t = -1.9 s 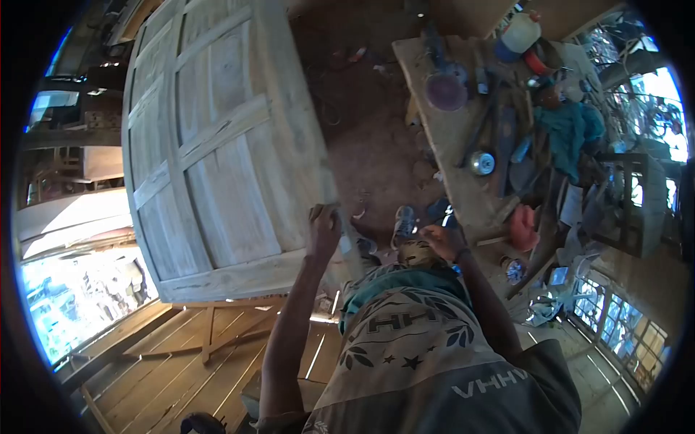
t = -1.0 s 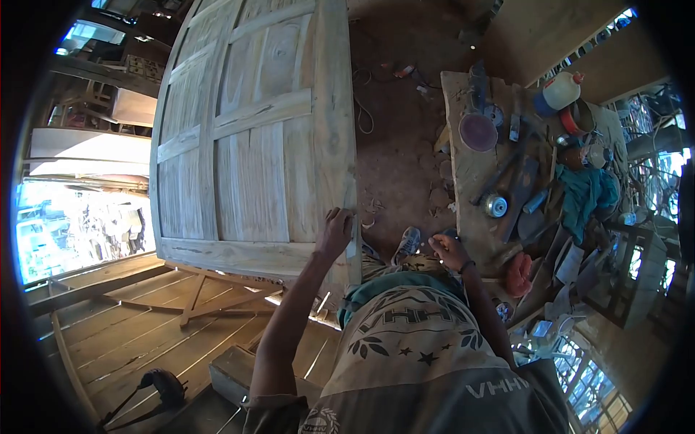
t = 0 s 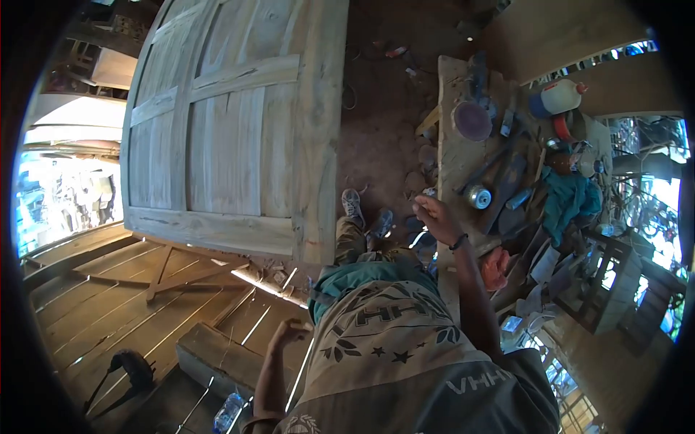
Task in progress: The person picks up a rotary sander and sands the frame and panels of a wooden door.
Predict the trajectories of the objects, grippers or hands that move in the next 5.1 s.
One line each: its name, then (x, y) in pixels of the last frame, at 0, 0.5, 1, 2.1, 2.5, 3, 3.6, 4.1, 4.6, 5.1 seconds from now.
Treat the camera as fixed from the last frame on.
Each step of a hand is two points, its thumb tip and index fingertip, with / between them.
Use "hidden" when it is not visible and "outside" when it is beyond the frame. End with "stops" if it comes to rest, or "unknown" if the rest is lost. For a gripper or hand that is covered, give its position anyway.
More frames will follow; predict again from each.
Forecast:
angle grinder with sanding disc: (474, 103) (475, 109) (427, 109) (330, 220) (359, 183) (357, 197) (345, 245) (348, 236) (341, 264) (342, 269)
left hand: (307, 330)/(302, 325) (309, 288)/(305, 281) (333, 198)/(335, 185) (300, 249)/(274, 194) (332, 291)/(338, 271) (395, 275)/(395, 257) (330, 304)/(331, 294) (326, 320)/(328, 320) (315, 309)/(319, 308) (309, 306)/(313, 305)
right hand: (415, 207)/(416, 199) (455, 93)/(478, 86) (422, 80)/(421, 84) (334, 252)/(310, 190) (357, 214)/(349, 179) (323, 225)/(337, 189) (343, 281)/(336, 232) (346, 267)/(340, 224) (347, 289)/(331, 253) (347, 292)/(333, 253)

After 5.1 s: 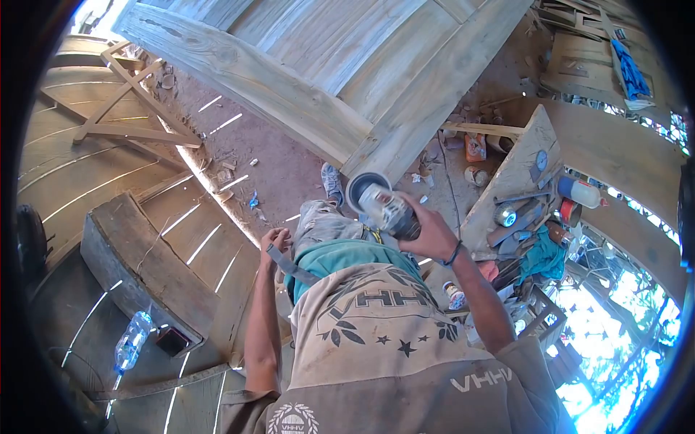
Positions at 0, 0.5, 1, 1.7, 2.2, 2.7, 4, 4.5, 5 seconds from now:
angle grinder with sanding disc: (388, 210) (417, 188) (435, 181) (435, 189) (422, 216) (405, 206) (386, 194) (477, 82) (422, 145)
left hand: (285, 229)/(286, 229) (282, 227)/(282, 227) (280, 220)/(280, 220) (279, 224)/(281, 224) (280, 227)/(281, 227) (278, 228)/(279, 228) (276, 233)/(280, 232) (300, 213)/(302, 213) (310, 212)/(312, 214)
right hand: (401, 239)/(404, 191) (415, 218)/(428, 182) (428, 215)/(440, 178) (429, 220)/(446, 181) (421, 251)/(432, 207) (410, 238)/(418, 190) (400, 224)/(401, 175) (477, 108)/(478, 89) (439, 179)/(437, 137)

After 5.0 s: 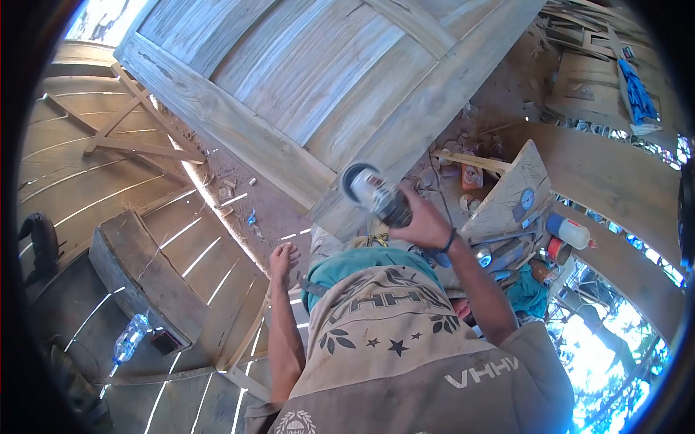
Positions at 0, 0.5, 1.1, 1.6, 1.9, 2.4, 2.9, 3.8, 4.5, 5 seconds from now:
angle grinder with sanding disc: (379, 197) (425, 152) (393, 190) (476, 82) (493, 80) (431, 149) (505, 53) (428, 155) (474, 108) (373, 209)
left hand: (289, 244)/(292, 244) (288, 237)/(292, 237) (293, 227)/(296, 228) (314, 237)/(319, 238) (315, 238)/(321, 239) (289, 220)/(305, 217) (318, 208)/(313, 212) (317, 212)/(308, 214) (320, 209)/(331, 221) (278, 252)/(293, 253)
right hand: (390, 233)/(397, 188) (438, 184)/(440, 139) (419, 216)/(409, 170) (492, 109)/(484, 76) (498, 95)/(494, 79) (457, 173)/(440, 134) (515, 69)/(509, 54) (452, 180)/(436, 141) (478, 131)/(479, 109) (387, 240)/(390, 194)

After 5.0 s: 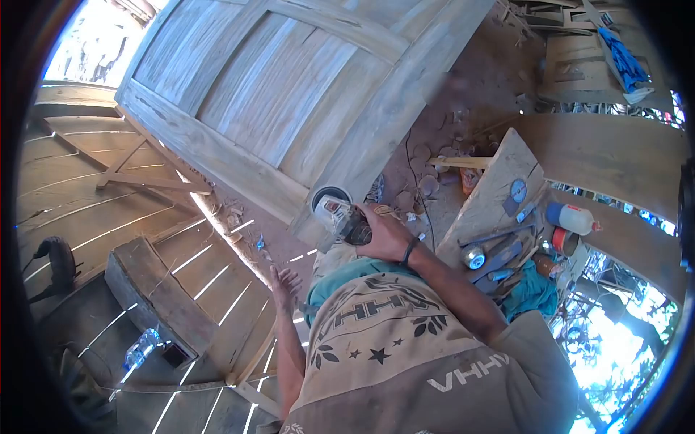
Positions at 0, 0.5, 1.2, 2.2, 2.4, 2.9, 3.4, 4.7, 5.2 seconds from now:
angle grinder with sanding disc: (342, 218) (406, 157) (356, 229) (481, 67) (485, 69) (407, 165) (469, 48) (474, 32) outside
left hand: (271, 267)/(289, 269) (275, 272)/(290, 274) (284, 271)/(296, 275) (386, 197)/(382, 166) (372, 215)/(370, 183) (347, 240)/(334, 210) (396, 156)/(385, 135) (429, 103)/(416, 90) (468, 54)/(450, 37)
right hand: (358, 246)/(359, 202) (411, 186)/(417, 149) (367, 258)/(373, 212) (471, 76)/(468, 70) (476, 81)/(475, 73) (422, 196)/(421, 159) (475, 66)/(472, 54) (487, 48)/(480, 35) (507, 1)/outside

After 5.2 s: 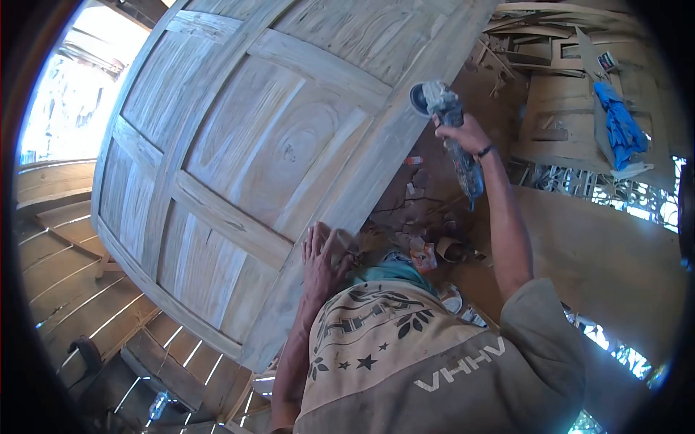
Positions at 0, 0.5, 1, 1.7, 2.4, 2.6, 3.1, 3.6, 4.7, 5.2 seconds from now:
angle grinder with sanding disc: (447, 117) (333, 241) (326, 259) (427, 96) (436, 107) (393, 160) (406, 151) (463, 46) (437, 89) (459, 81)
left hand: (349, 259)/(335, 231) (305, 314)/(292, 297) (300, 309)/(285, 294) (383, 201)/(368, 177) (383, 227)/(372, 202) (352, 256)/(333, 236) (342, 249)/(311, 236) (419, 142)/(395, 118) (405, 185)/(376, 181) (403, 172)/(372, 178)
right hand: (438, 133)/(436, 125) (346, 269)/(349, 227) (350, 284)/(338, 242) (444, 115)/(437, 92) (441, 132)/(437, 124) (411, 189)/(404, 158) (430, 174)/(415, 136) (477, 63)/(469, 46) (460, 107)/(442, 87) (483, 94)/(461, 72)

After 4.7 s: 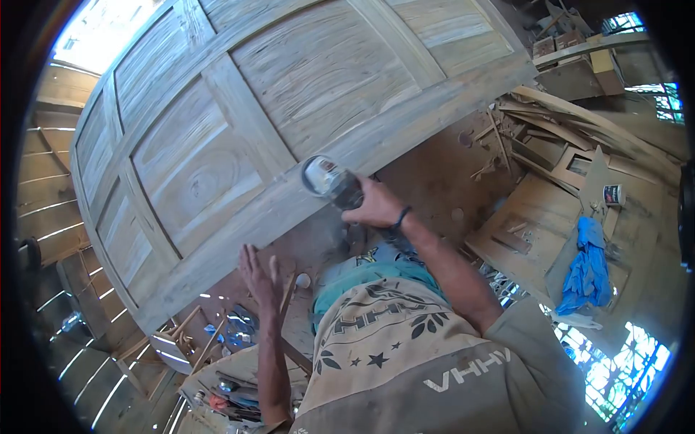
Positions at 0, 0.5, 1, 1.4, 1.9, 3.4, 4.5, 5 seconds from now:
angle grinder with sanding disc: (335, 183) (364, 182) (484, 114) (492, 125) (356, 198) (484, 138) (267, 269) (302, 245)
left hand: (274, 258)/(248, 244) (276, 246)/(248, 240) (414, 176)/(392, 151) (397, 198)/(377, 170) (305, 255)/(271, 238) (406, 201)/(391, 168) (256, 316)/(227, 314) (266, 283)/(234, 278)
right hand: (345, 214)/(349, 180) (383, 209)/(378, 171) (489, 135)/(485, 120) (487, 138)/(484, 133) (364, 231)/(367, 188) (484, 158)/(479, 150) (285, 293)/(279, 253) (319, 272)/(315, 230)

